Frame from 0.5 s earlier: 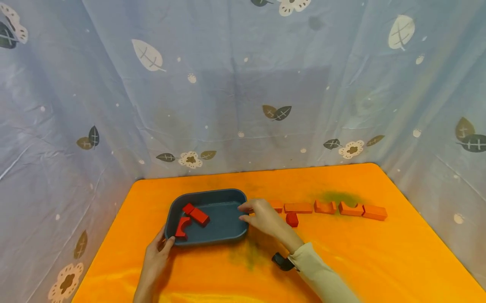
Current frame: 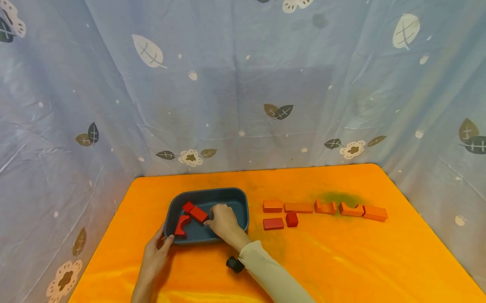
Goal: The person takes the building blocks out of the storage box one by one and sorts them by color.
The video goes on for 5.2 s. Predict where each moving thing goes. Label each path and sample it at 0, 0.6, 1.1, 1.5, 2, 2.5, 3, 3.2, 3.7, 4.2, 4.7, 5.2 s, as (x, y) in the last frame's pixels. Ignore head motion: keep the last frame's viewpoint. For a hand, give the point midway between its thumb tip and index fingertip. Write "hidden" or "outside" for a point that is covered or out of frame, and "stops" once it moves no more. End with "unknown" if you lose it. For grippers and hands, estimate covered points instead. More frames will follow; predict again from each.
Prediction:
red rectangular block: (199, 215) (202, 213) (216, 212) (244, 211) (300, 209) (311, 221) stops
right hand: (206, 222) (207, 215) (219, 212) (250, 211) (308, 211) (318, 222) (315, 214) (299, 209) (235, 211) (194, 225) (186, 228) (195, 232)

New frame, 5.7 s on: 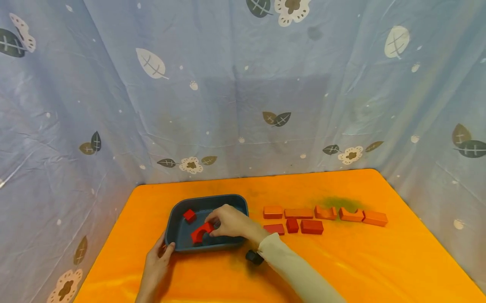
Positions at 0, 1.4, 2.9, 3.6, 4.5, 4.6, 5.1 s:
red arch block: (202, 231) (339, 220) (339, 227) stops
small red cube: (189, 215) (189, 215) (189, 215) (189, 215) (192, 209) (196, 209) (228, 199)
right hand: (208, 232) (348, 222) (284, 207) (196, 225) (194, 214) (197, 211) (229, 200)

